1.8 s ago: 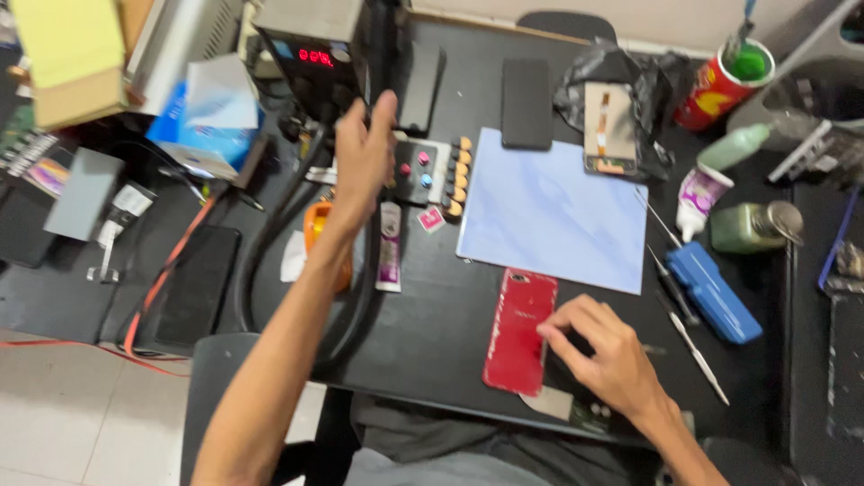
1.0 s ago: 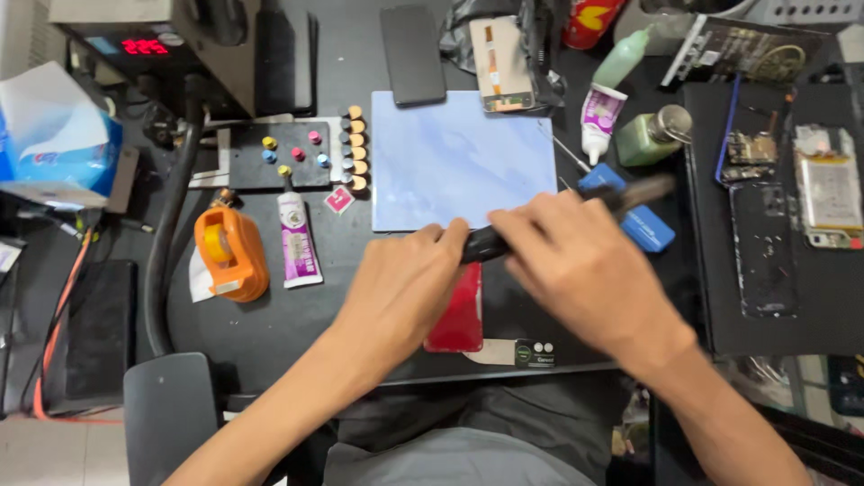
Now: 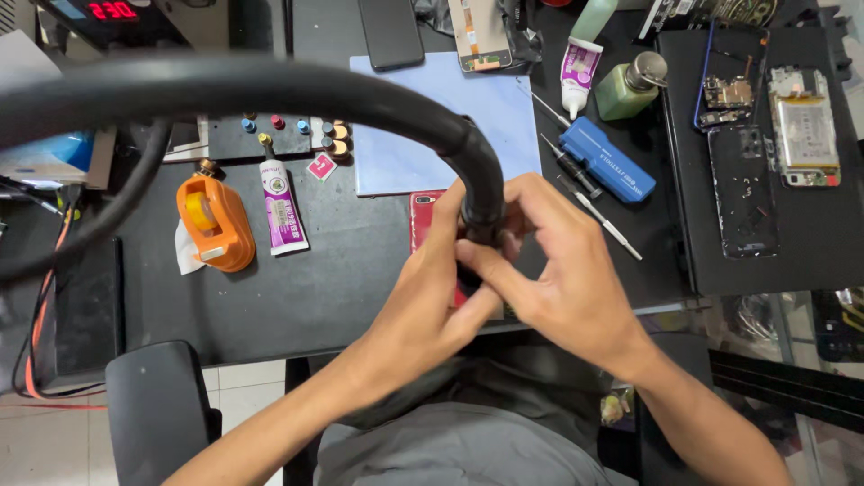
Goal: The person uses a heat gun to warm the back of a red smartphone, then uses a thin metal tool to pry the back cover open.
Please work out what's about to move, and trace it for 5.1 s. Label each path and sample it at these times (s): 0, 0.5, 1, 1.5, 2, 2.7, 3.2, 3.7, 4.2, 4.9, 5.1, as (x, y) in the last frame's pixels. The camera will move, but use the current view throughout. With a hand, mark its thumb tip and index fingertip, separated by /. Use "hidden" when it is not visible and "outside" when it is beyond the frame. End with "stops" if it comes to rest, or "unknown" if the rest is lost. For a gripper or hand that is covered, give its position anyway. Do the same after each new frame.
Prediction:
black heat gun with hose: (481, 236) (480, 237) (464, 253) (437, 216) (471, 234) (452, 227) (451, 222) (485, 252) (466, 232) (456, 225) (456, 224)
left hand: (497, 287)/(471, 173) (517, 260)/(504, 199) (505, 258)/(476, 269) (488, 212)/(459, 227) (513, 245)/(466, 272) (502, 225)/(471, 237) (504, 222)/(470, 234) (540, 262)/(504, 274) (517, 238)/(480, 250) (508, 231)/(475, 245) (509, 231)/(475, 245)
right hand: (462, 251)/(477, 219) (541, 259)/(544, 244) (535, 277)/(535, 257) (513, 407)/(500, 397) (578, 352)/(614, 313) (551, 272)/(547, 248) (546, 275)/(543, 253) (502, 339)/(509, 288) (492, 330)/(506, 300) stops

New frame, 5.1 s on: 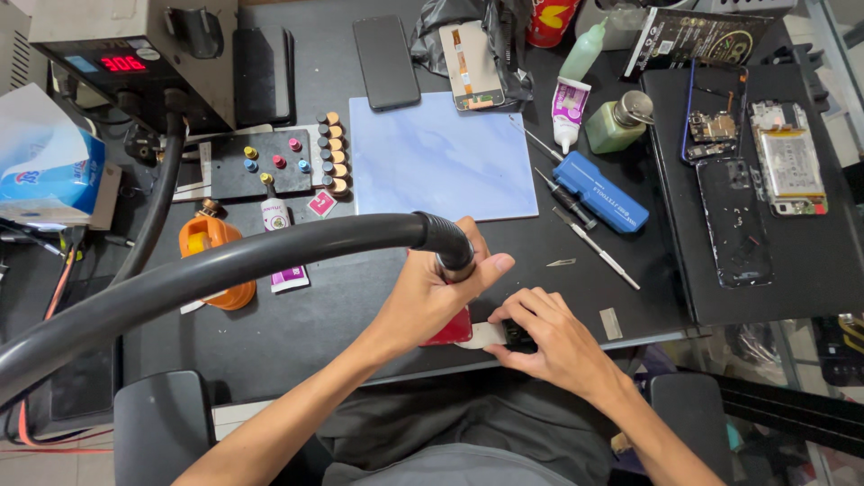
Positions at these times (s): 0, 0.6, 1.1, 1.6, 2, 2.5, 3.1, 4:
black heat gun with hose: (455, 255) (476, 275) (461, 260) (464, 265) (456, 275) (466, 271) (432, 253) (433, 249)
thin metal pry tool with black handle: (504, 335) (504, 332) (500, 321) (503, 317) (503, 317) (506, 316) (508, 314) (497, 290)
left hand: (505, 261)/(473, 275) (519, 287)/(488, 300) (509, 268)/(473, 282) (508, 277)/(458, 297) (506, 278)/(476, 289) (509, 281)/(471, 301) (479, 241)/(454, 252) (481, 239)/(455, 250)
right hand: (492, 353)/(500, 323) (489, 349)/(496, 305) (487, 338)/(495, 307) (590, 282)/(592, 294) (566, 284)/(574, 285) (518, 337)/(520, 291) (514, 332)/(519, 298) (509, 311)/(503, 276)

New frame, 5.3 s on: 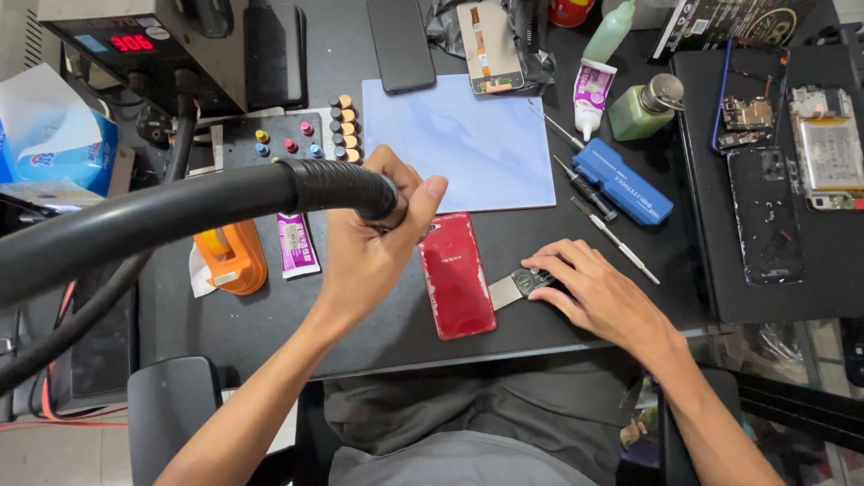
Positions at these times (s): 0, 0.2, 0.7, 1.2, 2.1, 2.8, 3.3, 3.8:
black heat gun with hose: (382, 203) (384, 203) (401, 214) (408, 220) (403, 218) (431, 234) (441, 241) (450, 247)
red smartphone: (455, 275) (454, 272) (453, 274) (464, 281) (461, 276) (471, 280) (474, 282) (476, 288)
thin metal pry tool with black handle: (521, 285) (519, 283) (524, 328) (524, 342) (482, 357) (489, 354) (496, 351) (502, 350)
left hand: (441, 185)/(410, 211) (441, 185)/(410, 211) (456, 200)/(425, 220) (462, 208)/(431, 227) (459, 207)/(430, 228) (484, 228)/(453, 245) (494, 237)/(461, 249) (500, 242)/(464, 260)
right hand: (533, 299)/(527, 265) (530, 299)/(526, 267) (520, 345)/(543, 317) (511, 354)/(548, 343) (485, 374)/(488, 379) (494, 354)/(493, 371) (494, 351)/(511, 349) (483, 365)/(513, 303)

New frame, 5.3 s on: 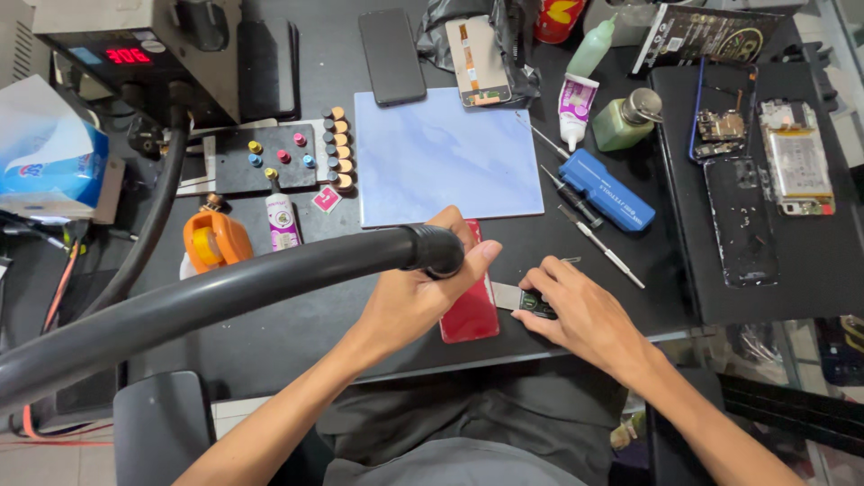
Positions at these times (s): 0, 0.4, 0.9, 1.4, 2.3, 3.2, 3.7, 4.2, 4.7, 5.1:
black heat gun with hose: (441, 254) (441, 253) (459, 241) (475, 230) (472, 225) (475, 227) (475, 230) (477, 232) (465, 224) (450, 223)
thin metal pry tool with black handle: (524, 301) (521, 288) (518, 284) (517, 279) (517, 279) (508, 278) (512, 278) (511, 280) (519, 288) (511, 285)
left hand: (491, 251)/(455, 266) (493, 248)/(460, 262) (513, 241)/(484, 254) (526, 233)/(497, 247) (526, 225)/(493, 240) (526, 228)/(494, 243) (526, 230)/(495, 246) (529, 232)/(498, 248) (518, 224)/(489, 242) (505, 222)/(477, 236)
right hand: (520, 318)/(529, 288) (517, 305)/(524, 277) (515, 301)/(520, 271) (515, 297)/(516, 265) (515, 296)/(515, 264) (515, 295)/(516, 268) (513, 294)/(514, 262) (514, 295)/(512, 267) (510, 313)/(516, 269) (465, 347)/(517, 267)

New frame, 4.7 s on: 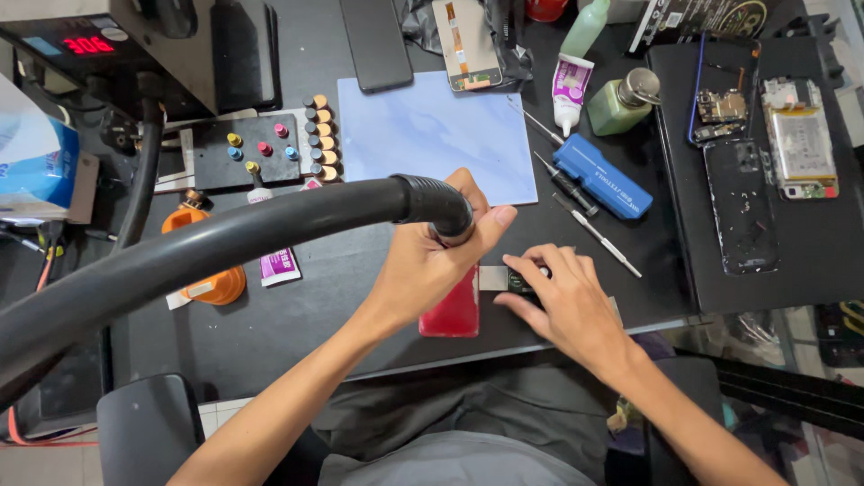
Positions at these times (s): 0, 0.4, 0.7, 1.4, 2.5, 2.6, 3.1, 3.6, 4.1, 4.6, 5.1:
black heat gun with hose: (451, 217) (436, 217) (377, 193) (40, 11) (165, 59) stops
red smartphone: (451, 294) (449, 291) (455, 271) (445, 269) (445, 269) (445, 269) (445, 269) (445, 269) (445, 269) (453, 279) (460, 291)
left hand: (506, 216)/(476, 235) (493, 215)/(464, 230) (437, 176)/(410, 198) outside (155, 130)/(209, 90) (170, 123)/(228, 87) (399, 102)/(408, 101) (231, 226)/(170, 193) (240, 242)/(195, 214) (429, 270)/(472, 230) (436, 265)/(468, 243)
right hand: (502, 306)/(507, 260) (457, 340)/(508, 258) (480, 332)/(511, 262) (487, 341)/(506, 258) (504, 311)/(502, 266) (501, 311)/(499, 267) (499, 307)/(495, 266) (498, 301)/(495, 259) (500, 300)/(495, 262) (500, 306)/(498, 269) (509, 309)/(506, 272)

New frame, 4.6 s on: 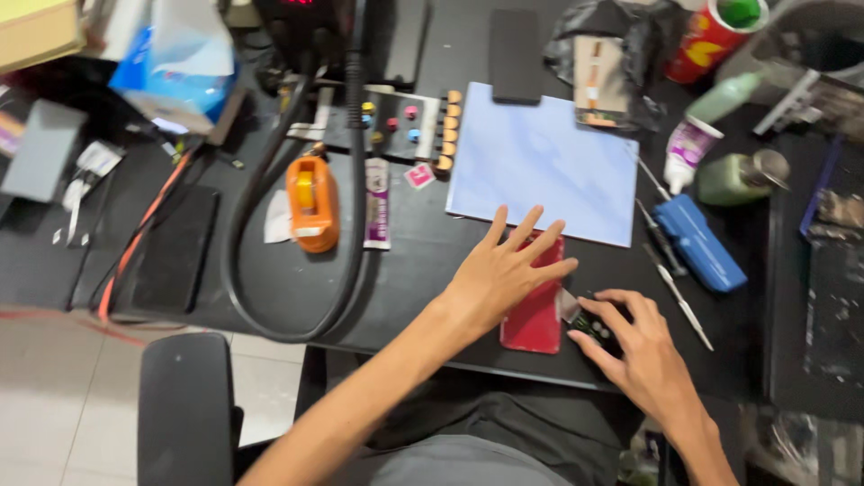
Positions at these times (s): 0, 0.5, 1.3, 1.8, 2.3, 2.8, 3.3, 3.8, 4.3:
thin metal pry tool with black handle: (585, 319) (596, 328) (610, 355) (617, 315) (614, 315) stops
left hand: (514, 284)/(572, 258) (519, 281)/(559, 269) (489, 318)/(525, 253) (501, 324)/(511, 253) (498, 320)/(505, 248) stops
right hand: (577, 340)/(585, 303) (588, 345)/(595, 309) (597, 375)/(607, 334) (611, 333)/(609, 296) (606, 335)/(605, 297) (604, 334)/(606, 296) (604, 335)/(607, 296) (605, 339)/(602, 300) (603, 339)/(601, 302)

